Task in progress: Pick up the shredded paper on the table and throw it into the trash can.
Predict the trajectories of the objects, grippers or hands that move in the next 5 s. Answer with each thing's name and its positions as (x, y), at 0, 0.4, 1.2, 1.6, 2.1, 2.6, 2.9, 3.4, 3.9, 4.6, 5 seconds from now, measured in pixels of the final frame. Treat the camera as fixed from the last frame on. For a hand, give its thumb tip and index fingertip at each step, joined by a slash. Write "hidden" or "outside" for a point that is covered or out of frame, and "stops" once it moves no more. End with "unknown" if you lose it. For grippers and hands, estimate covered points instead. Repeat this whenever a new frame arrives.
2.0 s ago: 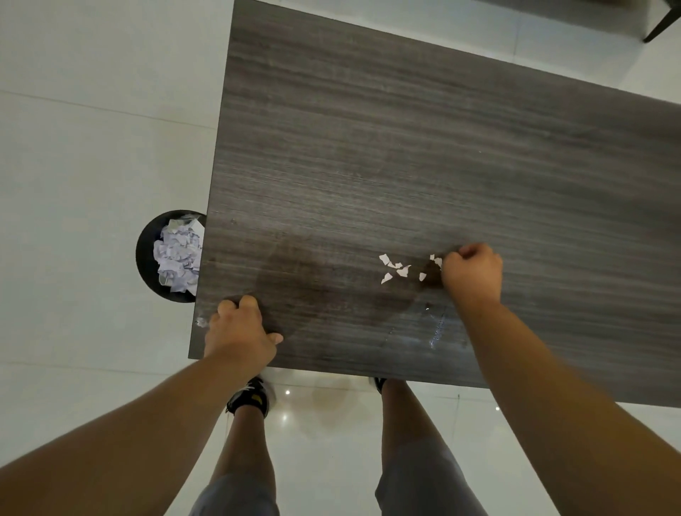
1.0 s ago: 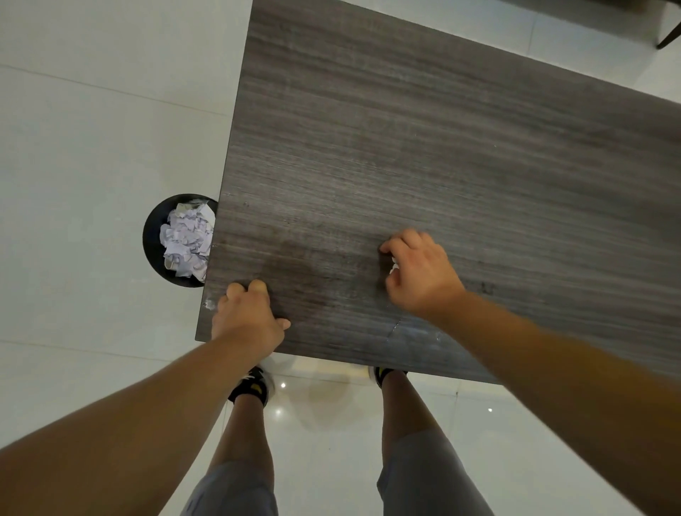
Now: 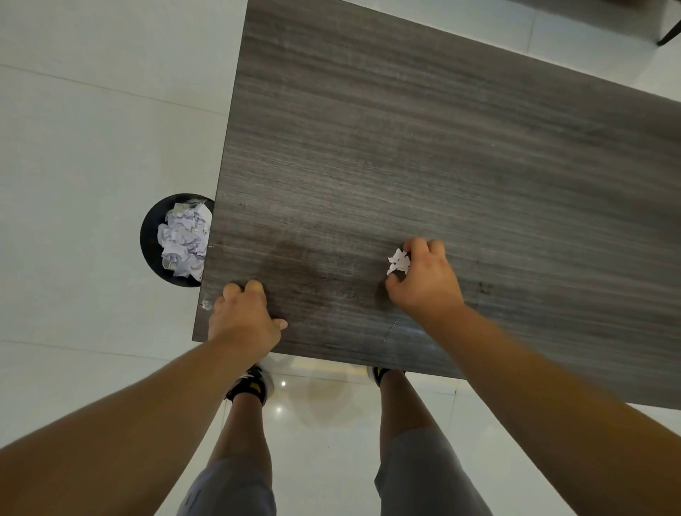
bunch of shredded white paper: (399, 262) (396, 256) (417, 264) (339, 239) hidden hidden hidden hidden hidden hidden hidden
small white paper scrap: hidden hidden (403, 255) (403, 255) (403, 255) (403, 255) (403, 255) (403, 255) (403, 255) (373, 256) (354, 257)
left hand: (287, 321)/(262, 302) (286, 321)/(261, 302) (286, 320)/(261, 302) (271, 308)/(266, 308) (247, 319)/(245, 311) (256, 338)/(247, 308) (263, 333)/(247, 303) (262, 326)/(236, 297) (268, 329)/(247, 317) (267, 330)/(246, 316) (267, 329)/(248, 311)
right hand: (393, 275)/(405, 251) (400, 262)/(397, 248) (424, 268)/(420, 268) (340, 240)/(339, 243) (165, 232)/(164, 238) (179, 225)/(182, 232) (176, 235)/(178, 230) (162, 249)/(158, 232) (395, 267)/(418, 247) (404, 254)/(404, 259) (362, 258)/(356, 260)

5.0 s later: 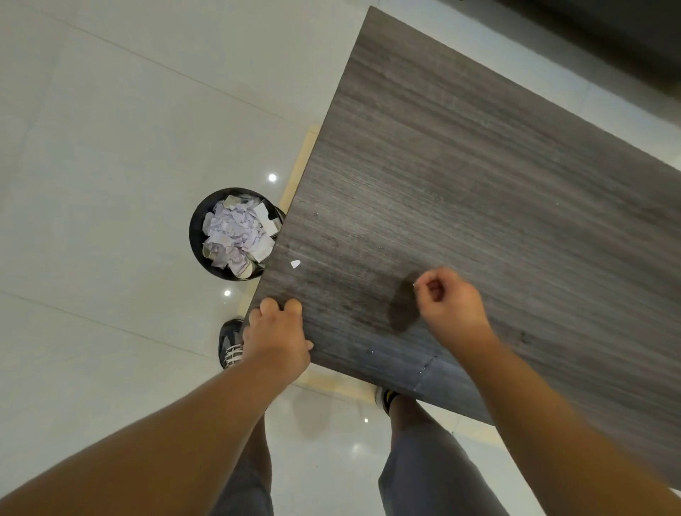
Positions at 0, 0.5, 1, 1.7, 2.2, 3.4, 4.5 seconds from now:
small white paper scrap: (296, 263) (296, 262) (304, 262) (313, 263) (313, 263) (316, 265) (226, 231)
left hand: (311, 339)/(296, 317) (310, 340)/(295, 318) (310, 341)/(294, 317) (310, 340)/(295, 320) (311, 340)/(295, 322) (310, 341)/(296, 318) (298, 337)/(285, 301)
right hand: (421, 287)/(418, 288) (298, 261)/(300, 259) (307, 256)/(304, 257) (451, 300)/(454, 296) (458, 294)/(453, 300) (319, 268)/(320, 267) (223, 234)/(221, 234)

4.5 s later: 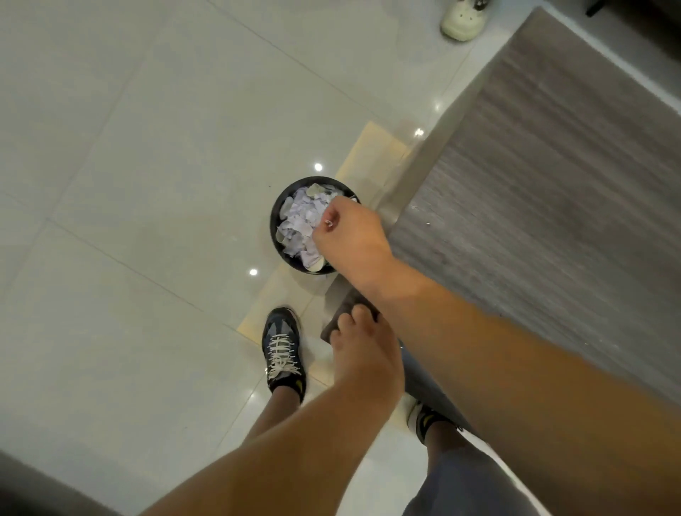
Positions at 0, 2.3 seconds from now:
left hand: (382, 352)/(373, 310) (308, 279)/(304, 277)
right hand: (328, 228)/(327, 227) (429, 224)/(435, 284)

